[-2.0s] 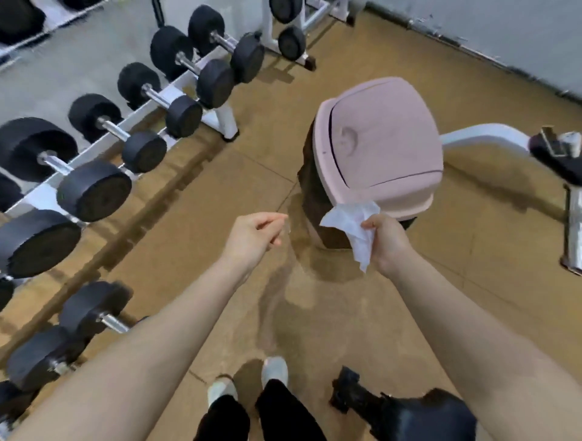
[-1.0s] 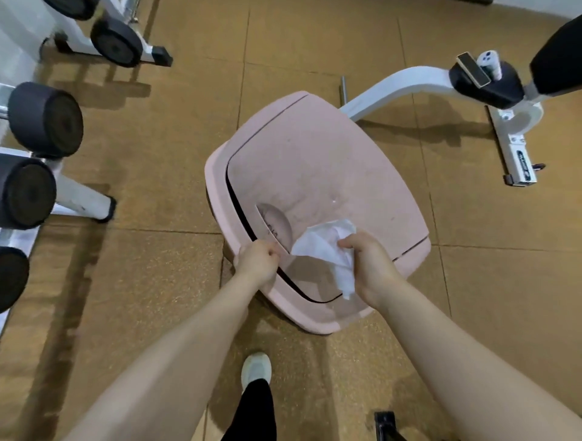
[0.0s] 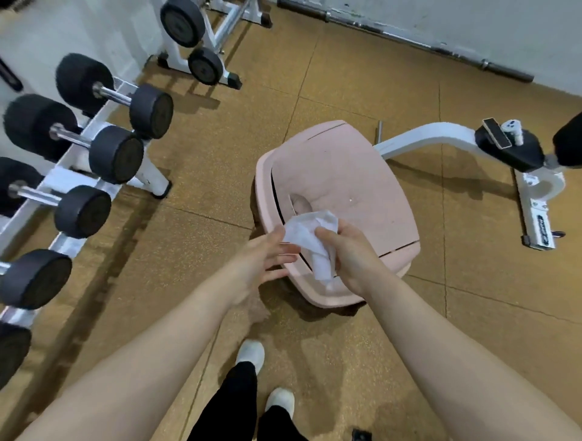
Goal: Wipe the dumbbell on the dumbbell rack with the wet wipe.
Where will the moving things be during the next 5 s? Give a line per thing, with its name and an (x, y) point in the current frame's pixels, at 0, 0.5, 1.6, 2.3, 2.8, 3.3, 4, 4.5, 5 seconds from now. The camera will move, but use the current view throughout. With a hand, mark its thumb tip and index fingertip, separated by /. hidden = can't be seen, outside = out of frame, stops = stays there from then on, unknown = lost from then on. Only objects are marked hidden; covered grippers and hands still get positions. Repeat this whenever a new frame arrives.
white wet wipe: (312, 236) (159, 263) (56, 62) outside outside outside outside outside outside
left hand: (284, 225)/(296, 239) (99, 254)/(120, 252) (18, 77)/(16, 78) (23, 12)/(25, 2) outside outside outside outside outside
right hand: (316, 230)/(308, 223) (176, 227)/(163, 234) (81, 41)/(75, 47) outside outside outside outside outside outside

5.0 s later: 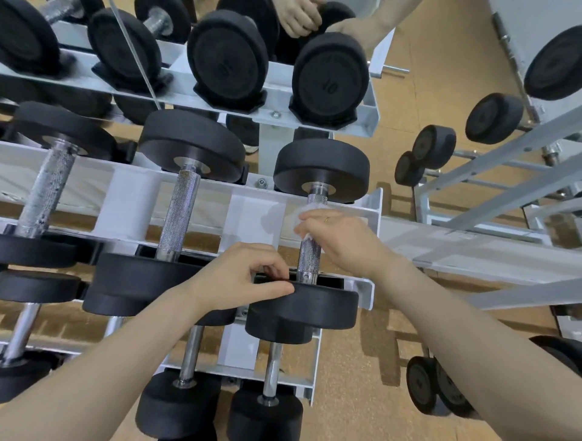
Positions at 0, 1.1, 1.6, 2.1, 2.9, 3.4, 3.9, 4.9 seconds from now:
white wet wipe: (309, 213) (301, 234) (301, 239) (304, 211) (306, 190) (304, 269) (304, 259) (312, 189)
left hand: (294, 285)/(293, 282) (303, 293)/(290, 280) (303, 293)/(289, 280) (303, 293)/(286, 281) (304, 294)/(287, 281) (302, 294)/(288, 282) (302, 293)/(287, 281) (322, 245)/(307, 245)
right hand: (318, 240)/(305, 235) (315, 245)/(300, 246) (309, 264)/(298, 263) (318, 202)/(312, 207) (330, 203)/(312, 195) (317, 268)/(297, 277) (305, 250)/(296, 252) (331, 208)/(315, 205)

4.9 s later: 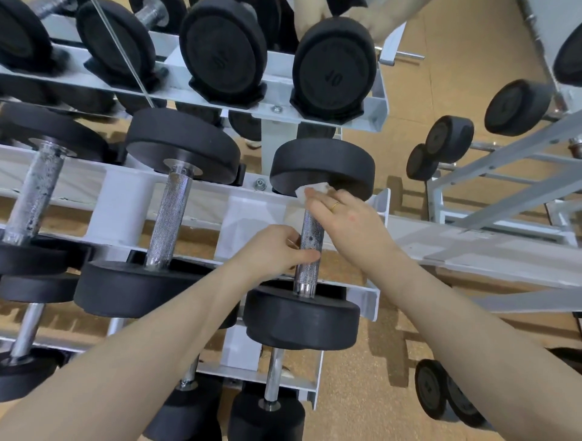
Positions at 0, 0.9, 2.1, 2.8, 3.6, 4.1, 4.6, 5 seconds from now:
white wet wipe: (311, 192) (336, 214) (342, 224) (333, 223) (298, 212) (324, 197) (304, 228) (302, 204)
left hand: (321, 253)/(306, 252) (321, 251)/(310, 250) (319, 249)/(298, 237) (312, 256)/(297, 247) (313, 257)/(297, 249) (315, 258)/(302, 252) (264, 244)/(279, 247) (270, 241)/(281, 246)
right hand: (331, 214)/(314, 210) (333, 207)/(329, 203) (352, 219)/(334, 209) (347, 201)/(313, 202) (325, 195)/(306, 200) (315, 216)/(304, 205) (306, 255)/(298, 254) (313, 224)/(298, 215)

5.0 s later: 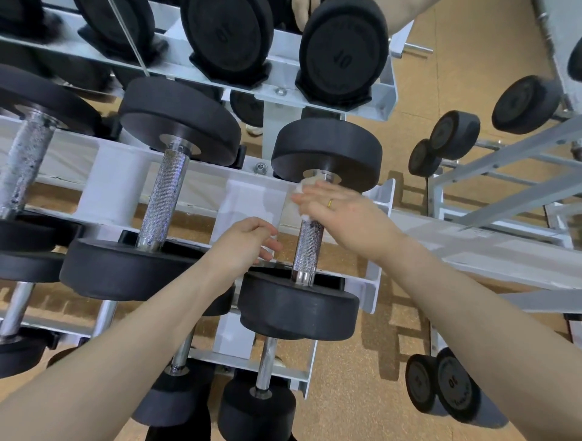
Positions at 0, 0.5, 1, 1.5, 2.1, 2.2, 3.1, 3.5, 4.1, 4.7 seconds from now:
white wet wipe: (304, 189) (292, 248) (323, 180) (306, 252) (295, 243) (292, 260) (328, 279) (287, 267) (298, 225) (311, 180)
left hand: (269, 226)/(279, 233) (261, 228)/(274, 235) (275, 236)/(289, 237) (288, 236)/(299, 232) (283, 246)/(304, 238) (278, 245)/(299, 233) (296, 244)/(302, 235) (267, 241)/(290, 226) (277, 231)/(293, 221) (305, 228)/(307, 220)
right hand: (314, 210)/(299, 201) (303, 255)/(292, 255) (329, 188)/(318, 183) (309, 250)/(294, 241) (309, 250)/(297, 252) (303, 269)/(295, 275) (322, 275)/(318, 269) (302, 262)/(288, 265) (315, 232)/(299, 227) (334, 186)/(317, 174)

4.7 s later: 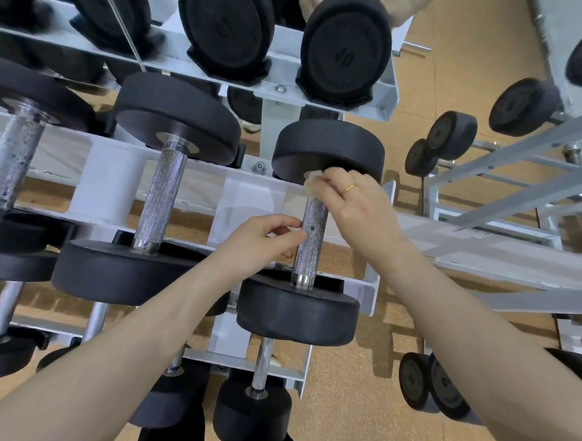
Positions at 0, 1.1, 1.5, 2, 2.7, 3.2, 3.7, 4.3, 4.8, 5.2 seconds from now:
white wet wipe: (313, 181) (337, 200) (336, 204) (295, 214) (161, 200) (200, 172) (163, 165) (167, 162) (166, 178) (170, 168)
left hand: (306, 230)/(308, 222) (313, 240)/(306, 223) (313, 239)/(303, 216) (312, 224)/(301, 211) (137, 195)/(123, 153) (135, 188)/(133, 168) (161, 208)/(173, 185) (161, 217)/(170, 193) stops
right hand: (335, 188)/(319, 175) (330, 202)/(333, 199) (338, 201)/(338, 200) (312, 206)/(294, 213) (188, 183)/(178, 188) (195, 167)/(199, 164) (169, 177)/(162, 169) (171, 159)/(173, 161) (165, 192)/(159, 185) (167, 189)/(161, 183)

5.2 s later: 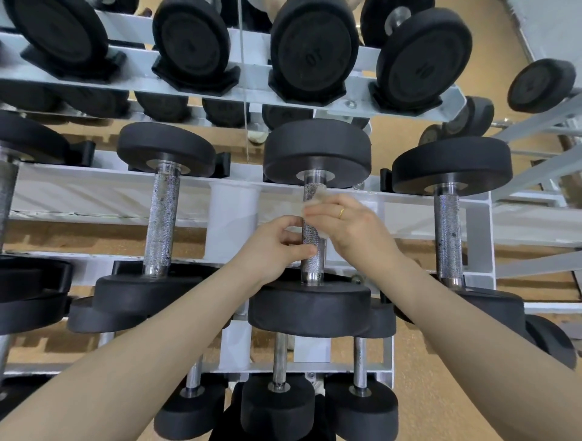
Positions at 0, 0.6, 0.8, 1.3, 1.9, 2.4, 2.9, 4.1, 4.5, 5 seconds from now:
white wet wipe: (316, 201) (314, 175) (334, 185) (309, 191) (313, 274) (309, 195) (311, 192) (297, 197) (334, 197) (341, 190)
left hand: (318, 249)/(316, 225) (317, 247)/(314, 223) (317, 247)/(315, 224) (305, 241)/(309, 221) (262, 244)/(279, 232) (276, 238)/(289, 231) (299, 234)/(306, 231) (311, 238)/(298, 222) (310, 237)/(295, 216) (312, 242)/(302, 226)
right hand: (319, 222)/(306, 217) (322, 190)/(309, 183) (353, 202)/(336, 184) (326, 203)/(302, 194) (335, 269)/(305, 280) (318, 196)/(313, 195) (324, 193)/(307, 188) (316, 196)/(304, 188) (322, 202)/(324, 201) (338, 198)/(335, 187)

